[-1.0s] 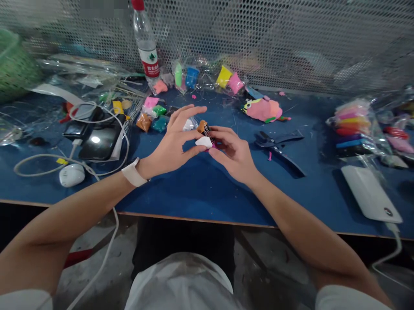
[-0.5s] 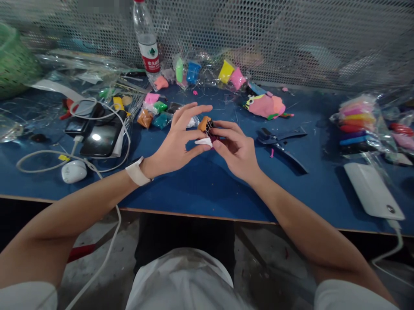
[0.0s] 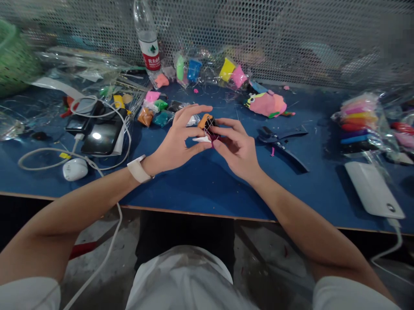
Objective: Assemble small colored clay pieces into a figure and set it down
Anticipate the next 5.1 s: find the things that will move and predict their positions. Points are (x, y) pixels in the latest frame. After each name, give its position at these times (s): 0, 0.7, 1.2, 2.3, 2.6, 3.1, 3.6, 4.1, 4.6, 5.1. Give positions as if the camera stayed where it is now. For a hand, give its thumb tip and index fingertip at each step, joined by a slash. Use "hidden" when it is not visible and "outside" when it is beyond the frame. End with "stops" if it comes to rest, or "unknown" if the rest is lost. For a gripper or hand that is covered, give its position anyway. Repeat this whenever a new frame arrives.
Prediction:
multicolored clay figure: (208, 130) (210, 132) (210, 131) (214, 133) (213, 137) (213, 143) (209, 149) (208, 151) (207, 153) (206, 157)
left hand: (214, 146)/(206, 144) (209, 135)/(210, 147) (214, 138)/(210, 142) (215, 143)/(215, 144) (211, 142)/(213, 141) (212, 150)/(209, 143) (208, 154)/(204, 151) (207, 157)/(210, 151) (207, 159)/(205, 154) (208, 169)/(203, 159)
right hand: (213, 142)/(206, 129) (211, 144)/(208, 131) (209, 144)/(208, 131) (212, 140)/(214, 134) (213, 137)/(214, 134) (211, 136)/(210, 141) (207, 144)/(206, 142) (203, 152)/(205, 145) (202, 153)/(204, 147) (199, 160)/(201, 153)

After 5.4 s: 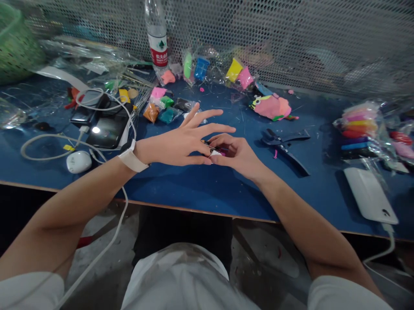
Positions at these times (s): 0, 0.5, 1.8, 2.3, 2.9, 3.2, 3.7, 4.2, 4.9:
multicolored clay figure: (215, 152) (214, 150) (221, 129) (221, 130) (220, 130) (222, 132) (224, 135) stops
left hand: (212, 167)/(210, 158) (216, 161)/(213, 154) (220, 141)/(219, 141) (223, 143)/(215, 141) (224, 145)/(216, 141) (218, 137)/(221, 118) (218, 136)/(235, 117) (220, 140)/(233, 116) (227, 154)/(230, 119)
right hand: (207, 159)/(209, 151) (212, 146)/(211, 146) (222, 138)/(222, 131) (229, 137)/(223, 129) (225, 141)/(220, 129) (234, 135)/(222, 131) (230, 140)/(225, 135) (233, 141)/(227, 136) (228, 137)/(226, 137)

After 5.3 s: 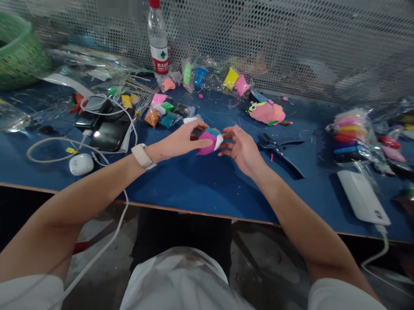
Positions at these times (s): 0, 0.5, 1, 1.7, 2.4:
multicolored clay figure: (210, 141) (207, 144) (206, 143) (206, 143) (203, 146)
left hand: (215, 140)/(211, 130) (206, 144)/(208, 135) (210, 151)/(211, 136) (207, 153)/(212, 136) (101, 142)/(105, 139)
right hand: (233, 122)/(224, 132) (210, 147)/(215, 138) (206, 147)/(212, 139) (208, 150)/(212, 139) (210, 146)/(215, 135)

